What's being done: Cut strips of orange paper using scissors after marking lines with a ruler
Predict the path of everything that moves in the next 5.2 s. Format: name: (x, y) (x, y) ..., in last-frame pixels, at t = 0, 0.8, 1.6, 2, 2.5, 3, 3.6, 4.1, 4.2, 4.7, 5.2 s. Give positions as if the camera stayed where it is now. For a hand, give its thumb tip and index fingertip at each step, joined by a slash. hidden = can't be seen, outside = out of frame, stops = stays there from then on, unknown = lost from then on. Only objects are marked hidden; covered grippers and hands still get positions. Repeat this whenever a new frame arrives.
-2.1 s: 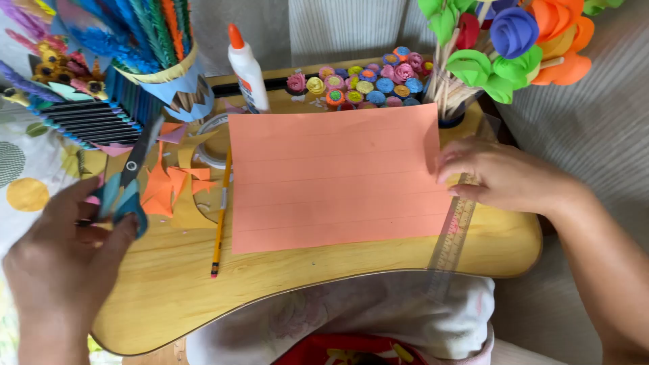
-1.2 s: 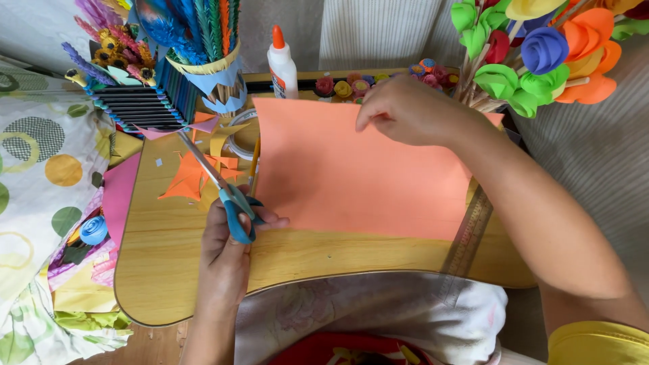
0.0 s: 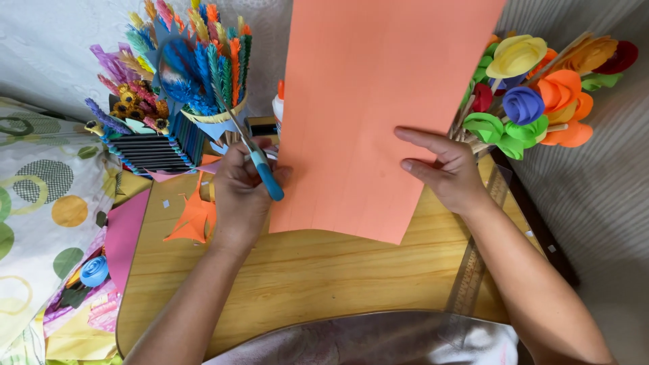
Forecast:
orange paper sheet with pencil lines: (365, 106) (394, 124) (421, 132) (414, 129) (400, 140) (359, 128) (356, 70) (358, 60) (359, 59) (380, 50) (375, 57)
blue-handled scissors: (256, 154) (273, 169) (259, 226) (258, 244) (281, 268) (282, 269) (319, 230) (327, 219) (328, 220) (317, 215) (307, 206)
left hand: (293, 167)/(270, 145) (302, 188)/(290, 167) (257, 262)/(245, 246) (244, 277)/(246, 261) (266, 308)/(266, 283) (277, 319)/(291, 285) (336, 256)/(333, 246) (354, 242)/(347, 221) (355, 243)/(348, 221) (338, 234)/(326, 218) (328, 225)/(317, 211)
right hand: (401, 167)/(401, 132) (443, 152)/(481, 106) (448, 144)/(464, 126) (454, 151)/(479, 116) (435, 150)/(456, 126) (408, 169)/(417, 104) (405, 93)/(443, 10) (406, 84)/(431, 14) (408, 83)/(430, 14) (421, 72)/(459, 1) (419, 79)/(452, 6)

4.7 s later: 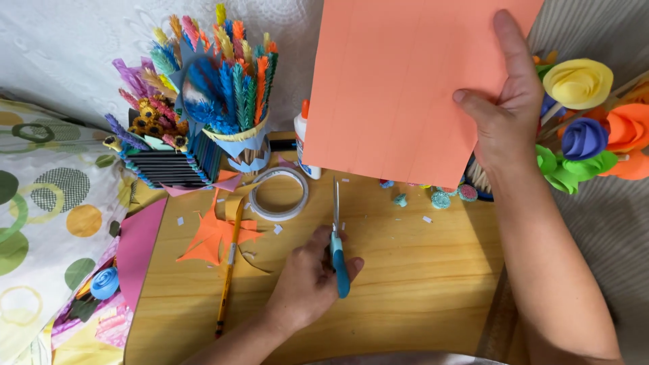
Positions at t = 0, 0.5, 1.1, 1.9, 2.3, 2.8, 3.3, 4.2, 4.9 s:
orange paper sheet with pencil lines: (411, 69) (405, 77) (403, 75) (404, 78) (401, 79) stops
blue-handled scissors: (337, 241) (327, 231) stops
left hand: (359, 263)/(347, 244) (349, 253)/(338, 236) (343, 248)/(326, 237) (342, 251)/(325, 230) (342, 251)/(325, 232) (341, 251)/(325, 230) (341, 251)/(324, 236) (341, 252)/(325, 232) (342, 251)/(322, 242)
right hand: (456, 94)/(502, 20) (453, 101)/(494, 25) (447, 106)/(485, 33) stops

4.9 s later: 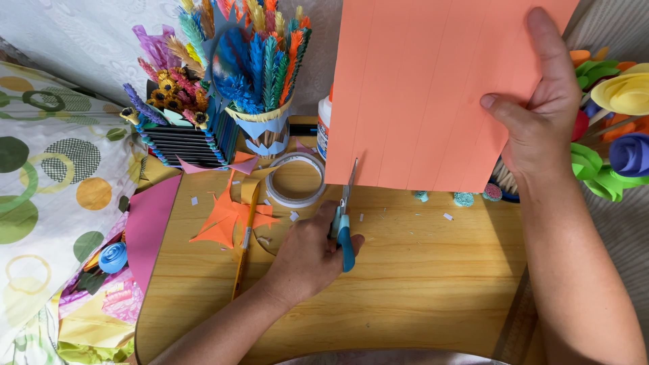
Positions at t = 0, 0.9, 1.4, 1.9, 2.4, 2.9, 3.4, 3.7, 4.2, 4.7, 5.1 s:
orange paper sheet with pencil lines: (436, 69) (439, 68) (424, 74) (421, 73) (425, 71) (413, 75) (407, 77) (408, 75) (411, 75) (413, 74) (407, 77)
blue-handled scissors: (344, 217) (343, 214) (340, 214) (340, 211) (340, 209) (336, 208) stops
left hand: (360, 241)/(339, 230) (360, 238)/(341, 234) (360, 238)/(347, 217) (356, 232)/(344, 212) (357, 232)/(342, 216) (354, 228)/(330, 224) (351, 222)/(333, 203) (348, 221)/(327, 225) (349, 222)/(329, 225) (351, 223)/(327, 232) (353, 223)/(335, 173)
right hand: (484, 100)/(537, 20) (486, 98)/(543, 18) (476, 105)/(527, 24) (474, 108)/(521, 27) (474, 106)/(527, 24) (467, 109)/(511, 31) (459, 114)/(500, 38) (458, 115)/(502, 38) (460, 112)/(507, 36) (460, 112)/(509, 35) (456, 116)/(500, 40)

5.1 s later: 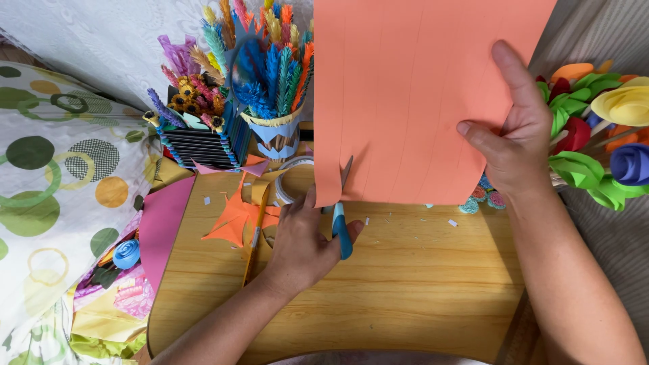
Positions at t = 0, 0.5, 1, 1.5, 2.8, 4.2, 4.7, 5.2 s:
orange paper sheet with pencil lines: (413, 86) (406, 89) (443, 104) (480, 133) (470, 131) (451, 139) (442, 136) (447, 140)
blue-handled scissors: (340, 207) (337, 202) (346, 211) (362, 234) (360, 232) (355, 225) stops
left hand: (358, 224)/(342, 177) (354, 220)/(327, 175) (359, 229)/(341, 210) (371, 258)/(371, 241) (369, 253)/(345, 251) (364, 242)/(359, 188) (364, 240)/(340, 240) (359, 241)/(336, 247)
right hand: (460, 123)/(502, 53) (455, 128)/(493, 56) (483, 157)/(506, 105) (498, 196)/(527, 150) (488, 209)/(513, 165) (478, 215)/(499, 173) (472, 217)/(490, 174) (474, 214)/(494, 172)

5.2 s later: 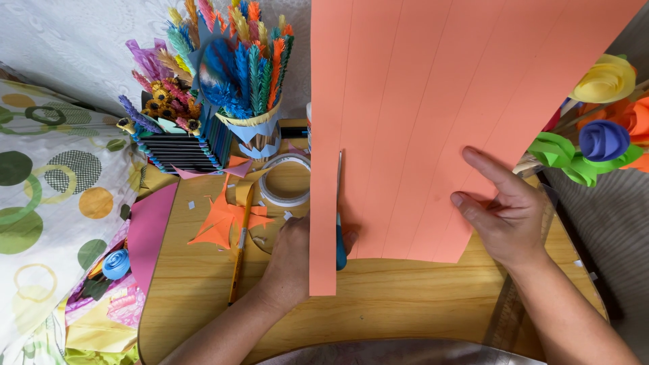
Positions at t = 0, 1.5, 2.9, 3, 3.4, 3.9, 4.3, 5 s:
orange paper sheet with pencil lines: (424, 127) (430, 144) (416, 156) (416, 156) (417, 156) (418, 157) (404, 173) (405, 172)
right hand: (455, 198)/(471, 155) (465, 209)/(476, 168) (456, 214)/(462, 174) (456, 213)/(462, 173) (457, 212)/(463, 172) (456, 214)/(461, 173) (448, 221)/(447, 180) (448, 220)/(447, 179)

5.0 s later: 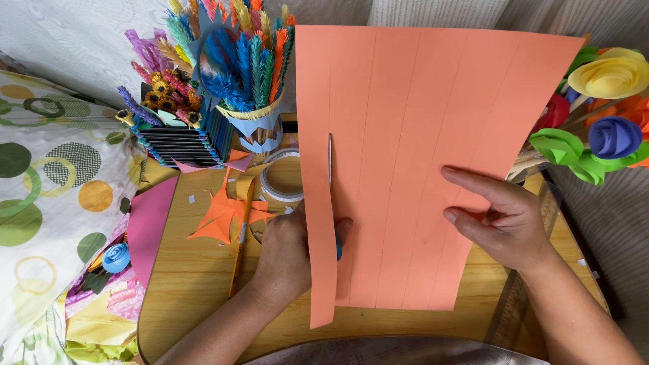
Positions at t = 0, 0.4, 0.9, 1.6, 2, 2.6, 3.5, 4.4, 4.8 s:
orange paper sheet with pencil lines: (408, 168) (398, 179) (398, 183) (396, 185) (395, 185) (382, 196) (377, 203) (378, 204) (370, 210)
blue-handled scissors: (334, 201) (325, 202) (325, 201) (325, 198) (325, 197) (316, 192) (311, 186) (312, 182) (302, 177)
left hand: (341, 223)/(323, 228) (335, 221)/(303, 236) (339, 220)/(307, 234) (335, 215)/(310, 226) (335, 215)/(312, 221) (328, 212)/(293, 231) (326, 205)/(291, 225) (328, 203)/(307, 220) (320, 202)/(300, 216)
right hand: (450, 218)/(450, 176) (443, 222)/(439, 182) (442, 224)/(437, 184) (440, 221)/(434, 183) (439, 222)/(433, 184) (430, 227)/(421, 190) (427, 229)/(416, 194) (427, 229)/(414, 196) (423, 235)/(409, 205)

